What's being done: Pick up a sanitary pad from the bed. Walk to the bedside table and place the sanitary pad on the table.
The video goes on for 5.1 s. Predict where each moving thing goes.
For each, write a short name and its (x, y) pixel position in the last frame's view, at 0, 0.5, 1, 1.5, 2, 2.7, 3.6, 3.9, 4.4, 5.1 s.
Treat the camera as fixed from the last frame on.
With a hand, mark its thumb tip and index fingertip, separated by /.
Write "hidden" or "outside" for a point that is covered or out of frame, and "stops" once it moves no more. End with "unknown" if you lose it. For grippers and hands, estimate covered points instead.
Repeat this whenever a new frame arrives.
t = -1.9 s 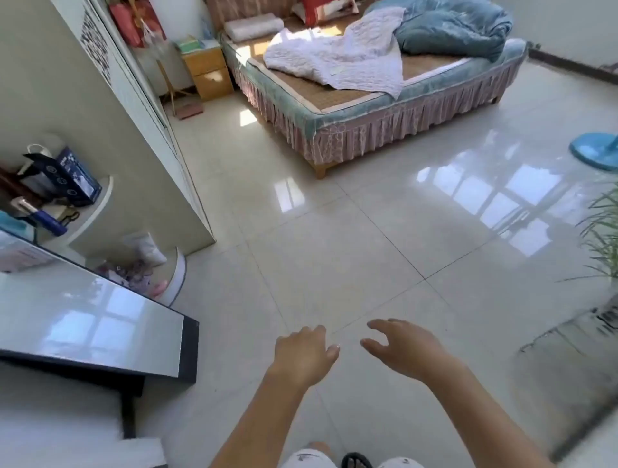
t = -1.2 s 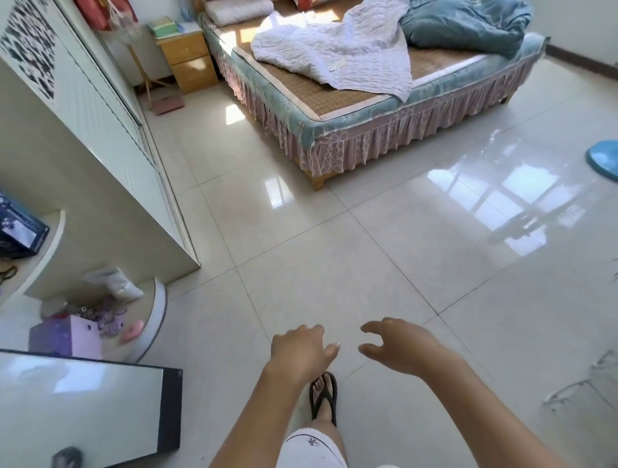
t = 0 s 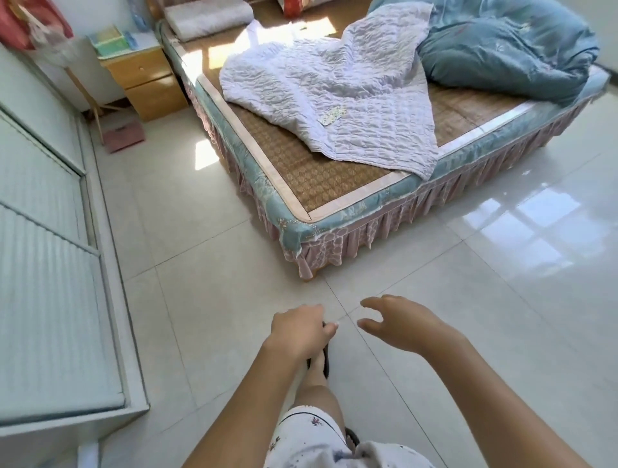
floral-patterned sanitary pad: (332, 116) (332, 116) (332, 116) (332, 116) (333, 119) (335, 109) (356, 66) (310, 79) (212, 112) (101, 70)
left hand: (333, 310)/(319, 308) (333, 162)/(323, 169) (368, 105)/(358, 114) (350, 101)/(344, 106) (332, 123)/(325, 116) (335, 107)/(331, 109) (354, 62)/(349, 56) (307, 82)/(303, 88) (201, 115)/(200, 119) (99, 66)/(100, 72)
right hand: (356, 306)/(357, 287) (355, 158)/(356, 157) (384, 98)/(382, 103) (368, 104)/(364, 106) (350, 132)/(345, 126) (350, 124)/(346, 115) (353, 59)/(351, 62) (307, 73)/(316, 62) (219, 108)/(210, 102) (119, 67)/(97, 57)

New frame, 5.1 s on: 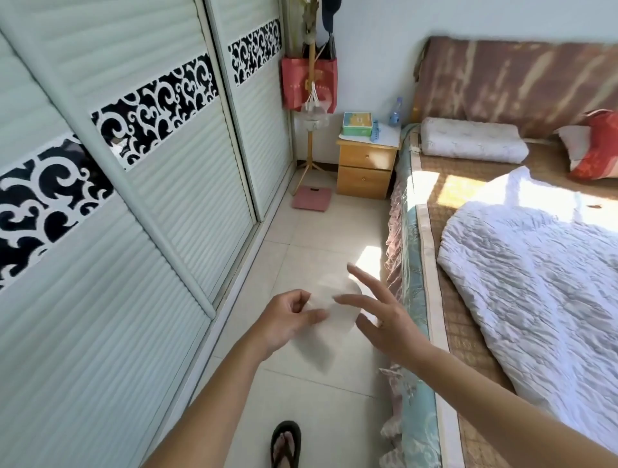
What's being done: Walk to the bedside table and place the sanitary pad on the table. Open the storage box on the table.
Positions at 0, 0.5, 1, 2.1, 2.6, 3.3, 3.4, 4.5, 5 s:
floral-patterned sanitary pad: (328, 321) (313, 203) (355, 141) (374, 88) (371, 84) (357, 131) (356, 136) stops
left hand: (330, 312)/(325, 308) (317, 197)/(313, 194) (353, 138)/(351, 135) (369, 78)/(373, 88) (370, 85)/(370, 84) (354, 130)/(352, 133) (353, 134)/(351, 136) (345, 122)/(343, 126) (344, 124)/(343, 128)
right hand: (355, 314)/(335, 299) (320, 192)/(314, 194) (361, 130)/(358, 130) (379, 88)/(374, 81) (373, 83)/(372, 86) (359, 132)/(359, 135) (359, 138)/(359, 140) (372, 125)/(373, 128) (373, 125)/(372, 128)

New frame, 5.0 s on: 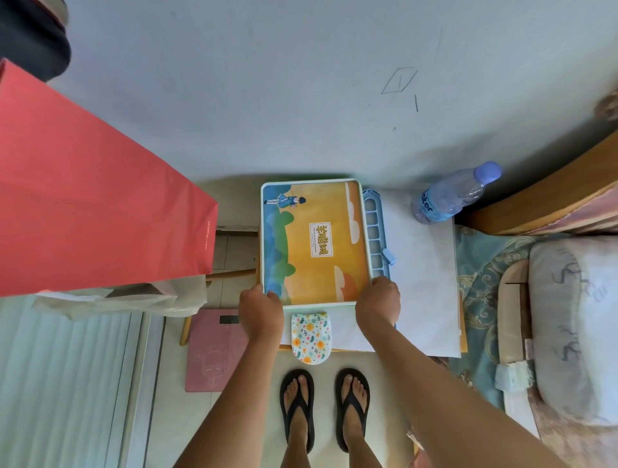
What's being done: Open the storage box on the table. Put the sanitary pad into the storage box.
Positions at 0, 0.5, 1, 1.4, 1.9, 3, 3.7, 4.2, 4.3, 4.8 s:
floral-patterned sanitary pad: (311, 338) (311, 338) (311, 338) (311, 338) (311, 338) (311, 338) (315, 333) (315, 309) (313, 288) (328, 256)
yellow cartoon-printed box lid: (315, 242) (321, 245) (323, 221) (338, 225) (436, 307) stops
left hand: (266, 291)/(268, 297) (265, 288)/(259, 285) (257, 259)/(257, 257) (276, 269)/(272, 264) (386, 365)/(378, 357) (336, 359)/(324, 357) (311, 349)/(310, 351) (307, 321)/(305, 327) (310, 295)/(308, 300) (341, 300)/(344, 303)
right hand: (379, 288)/(373, 285) (380, 286)/(381, 282) (392, 244)/(394, 244) (415, 270)/(417, 266) (506, 380)/(509, 367) (479, 364)/(479, 350) (400, 354)/(396, 345) (395, 347)/(387, 334) (399, 345)/(392, 334) (408, 345)/(402, 336)

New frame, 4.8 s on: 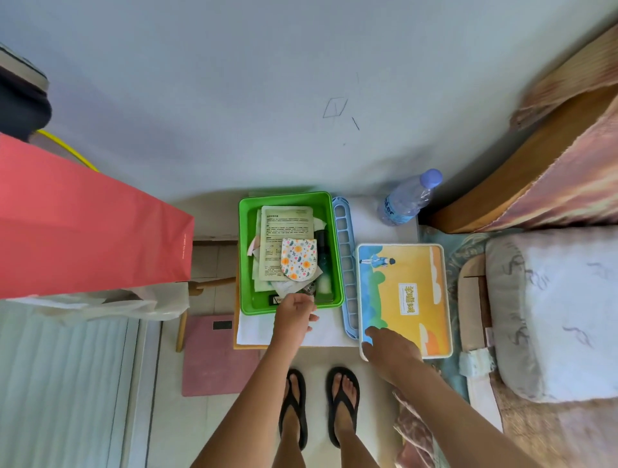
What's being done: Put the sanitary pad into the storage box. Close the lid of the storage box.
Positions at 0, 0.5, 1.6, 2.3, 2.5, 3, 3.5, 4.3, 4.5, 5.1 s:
yellow cartoon-printed box lid: (403, 300) (403, 300) (314, 280) (288, 253) (288, 253) (291, 252) (291, 253) (294, 255) stops
left hand: (309, 299)/(311, 301) (366, 342)/(358, 339) (268, 326)/(268, 325) (238, 289)/(232, 277) (238, 289)/(230, 274) (246, 288)/(237, 288) (249, 289)/(244, 304) (240, 195)/(245, 214) (241, 195)/(248, 205) (241, 194)/(247, 207)
right hand: (368, 336)/(366, 329) (397, 350)/(393, 343) (367, 322)/(374, 316) (342, 285)/(340, 283) (340, 285)/(340, 282) (339, 283)/(350, 280) (337, 283)/(340, 289) (325, 186)/(323, 202) stops

